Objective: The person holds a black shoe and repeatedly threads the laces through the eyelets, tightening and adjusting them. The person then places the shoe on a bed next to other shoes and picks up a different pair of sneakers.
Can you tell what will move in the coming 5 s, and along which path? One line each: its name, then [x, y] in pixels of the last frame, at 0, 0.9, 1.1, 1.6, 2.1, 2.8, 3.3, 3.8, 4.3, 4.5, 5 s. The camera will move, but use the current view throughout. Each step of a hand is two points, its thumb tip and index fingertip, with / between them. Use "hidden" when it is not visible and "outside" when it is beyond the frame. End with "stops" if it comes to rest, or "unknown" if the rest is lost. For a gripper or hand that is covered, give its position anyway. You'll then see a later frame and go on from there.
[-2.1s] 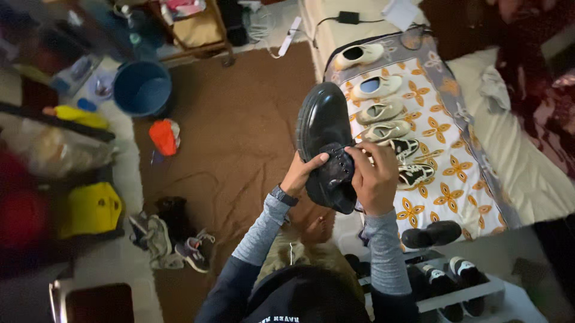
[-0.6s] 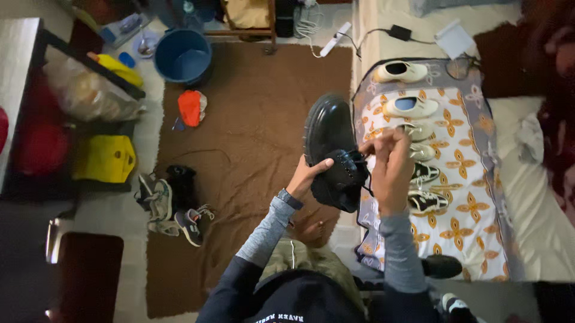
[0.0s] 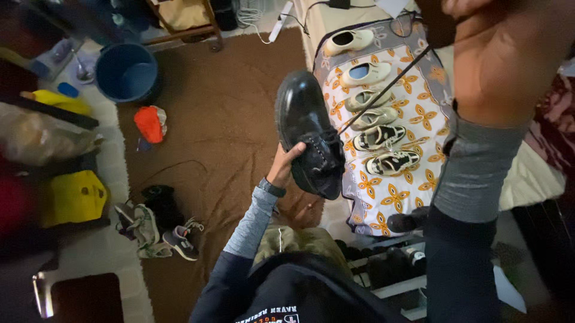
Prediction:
black leather shoe: [308, 135] [318, 124] [318, 123] [319, 122] [317, 120] [324, 117] [329, 119] [324, 118] stops
black shoelace: [364, 109] [338, 132] [336, 131] [337, 127] [343, 130] [352, 133] [358, 137] [351, 138] [352, 137] [355, 136] [360, 140]
left hand: [302, 145]/[302, 127] [316, 137]/[316, 125] [315, 135]/[314, 125] [318, 133]/[317, 124] [321, 136]/[318, 124] [331, 140]/[314, 116] [334, 141]/[319, 119] [329, 139]/[320, 121] [322, 131]/[318, 120] stops
right hand: outside/[502, 8] [347, 140]/[345, 136] [348, 144]/[342, 138] [337, 142]/[336, 135] [341, 145]/[347, 142] [346, 145]/[353, 144] [350, 172]/[357, 150] [352, 161]/[355, 150] [359, 168]/[362, 163] [363, 155]/[367, 158] [366, 154]/[376, 152]

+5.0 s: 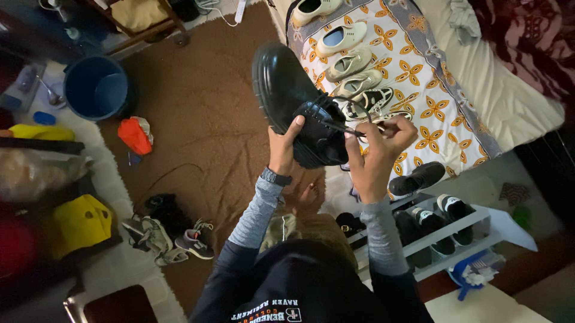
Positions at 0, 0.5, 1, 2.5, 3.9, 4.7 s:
black shoelace: [341, 123] [340, 121] [350, 132] [329, 133] [329, 124] [327, 132]
left hand: [300, 118]/[294, 106] [299, 121]/[294, 106] [287, 120]/[285, 102] [293, 132]/[298, 112] [297, 127]/[298, 107] [296, 127]/[297, 110]
right hand: [349, 137]/[359, 132] [350, 131]/[364, 128] [452, 155]/[481, 150] [364, 142]/[366, 137] [341, 158]/[344, 137] [354, 162]/[347, 154]

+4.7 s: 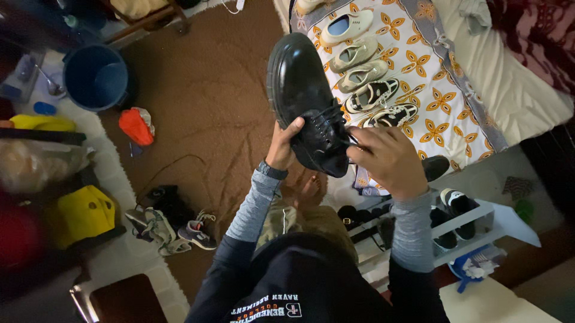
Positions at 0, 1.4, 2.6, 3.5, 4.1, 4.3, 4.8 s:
black leather shoe: [306, 103] [323, 111] [344, 94] [339, 100] [339, 95] stops
black shoelace: [331, 124] [351, 130] [379, 117] [373, 125] stops
left hand: [299, 119]/[301, 101] [313, 124]/[316, 108] [330, 106]/[336, 92] [325, 111]/[340, 106] [329, 112]/[339, 99] [330, 112]/[340, 99] [334, 115]/[339, 96]
right hand: [358, 155]/[351, 146] [368, 153]/[363, 138] [397, 168]/[399, 154] [399, 149]/[404, 145] [389, 150]/[394, 142] [384, 150]/[389, 141] [383, 147]/[390, 138]

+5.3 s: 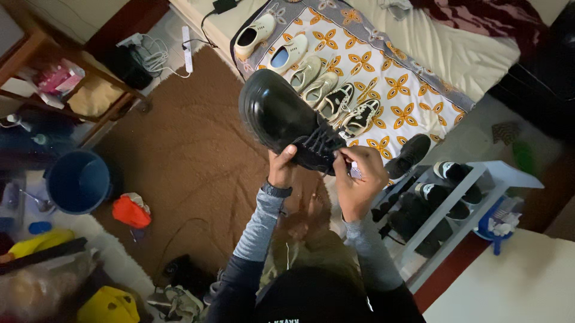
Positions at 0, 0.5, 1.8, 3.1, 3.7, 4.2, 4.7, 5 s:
black leather shoe: [287, 119] [283, 121] [300, 119] [304, 109] [294, 107] [293, 110] [287, 113] [285, 116]
black shoelace: [321, 141] [317, 142] [328, 138] [338, 122] [327, 119] [330, 123] [329, 130] [326, 133]
left hand: [291, 147]/[288, 125] [287, 147]/[285, 124] [287, 131]/[299, 121] [296, 124]/[309, 112] [287, 125]/[299, 113] [290, 129]/[298, 116] [291, 141]/[288, 121] [291, 146]/[285, 124]
right hand: [338, 153]/[342, 148] [337, 158]/[342, 152] [378, 173]/[380, 165] [361, 150]/[364, 144] [351, 149]/[355, 144] [348, 146]/[354, 141] [352, 143]/[357, 137] [347, 145]/[350, 140]

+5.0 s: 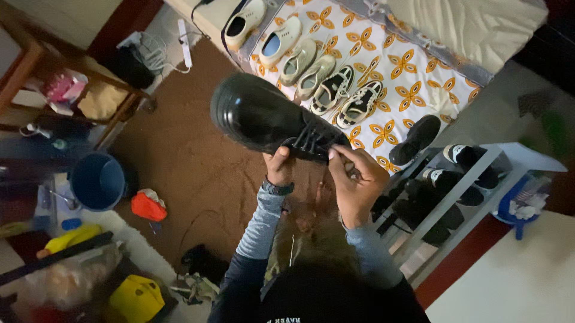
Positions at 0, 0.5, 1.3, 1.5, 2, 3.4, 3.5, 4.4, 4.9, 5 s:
black leather shoe: [274, 118] [279, 121] [275, 125] [273, 126] [257, 130] [238, 135] [239, 134] [244, 134] stops
black shoelace: [311, 140] [308, 141] [303, 134] [300, 133] [283, 144] [252, 148] [252, 147] [266, 143] [274, 138] [275, 139]
left hand: [283, 150]/[276, 126] [286, 147]/[281, 127] [286, 147]/[273, 128] [284, 144]/[268, 127] [265, 143]/[244, 130] [248, 151]/[231, 135] [250, 150]/[233, 136] [258, 151]/[240, 136] [260, 149]/[243, 134] [262, 149]/[245, 133]
right hand: [334, 152]/[337, 146] [332, 153]/[342, 165] [317, 137]/[318, 150] [316, 137]/[319, 144] [364, 155]/[363, 158] [269, 159]/[270, 155] [268, 159]/[270, 155] [271, 160]/[275, 152] [279, 155]/[283, 149] [280, 155]/[285, 150]

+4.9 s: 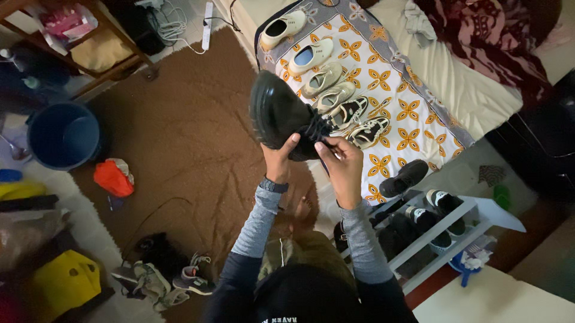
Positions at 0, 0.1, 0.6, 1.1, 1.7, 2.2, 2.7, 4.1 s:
black leather shoe: [287, 118] [287, 118] [286, 116] [283, 113] [282, 112] [287, 114] [265, 108] [276, 111]
black shoelace: [317, 129] [318, 130] [315, 129] [314, 126] [313, 125] [317, 126] [316, 153] [306, 125]
left hand: [296, 136]/[280, 118] [298, 136]/[282, 118] [292, 133]/[279, 114] [289, 130]/[277, 111] [286, 126]/[277, 109] [290, 127]/[284, 111] [260, 119]/[265, 105] [272, 125]/[279, 112]
right hand: [318, 145]/[320, 142] [318, 146]/[322, 143] [332, 147]/[328, 141] [330, 147]/[327, 143] [334, 151]/[332, 147] [328, 145]/[331, 139] [350, 191]/[356, 186] [329, 138]/[333, 132]

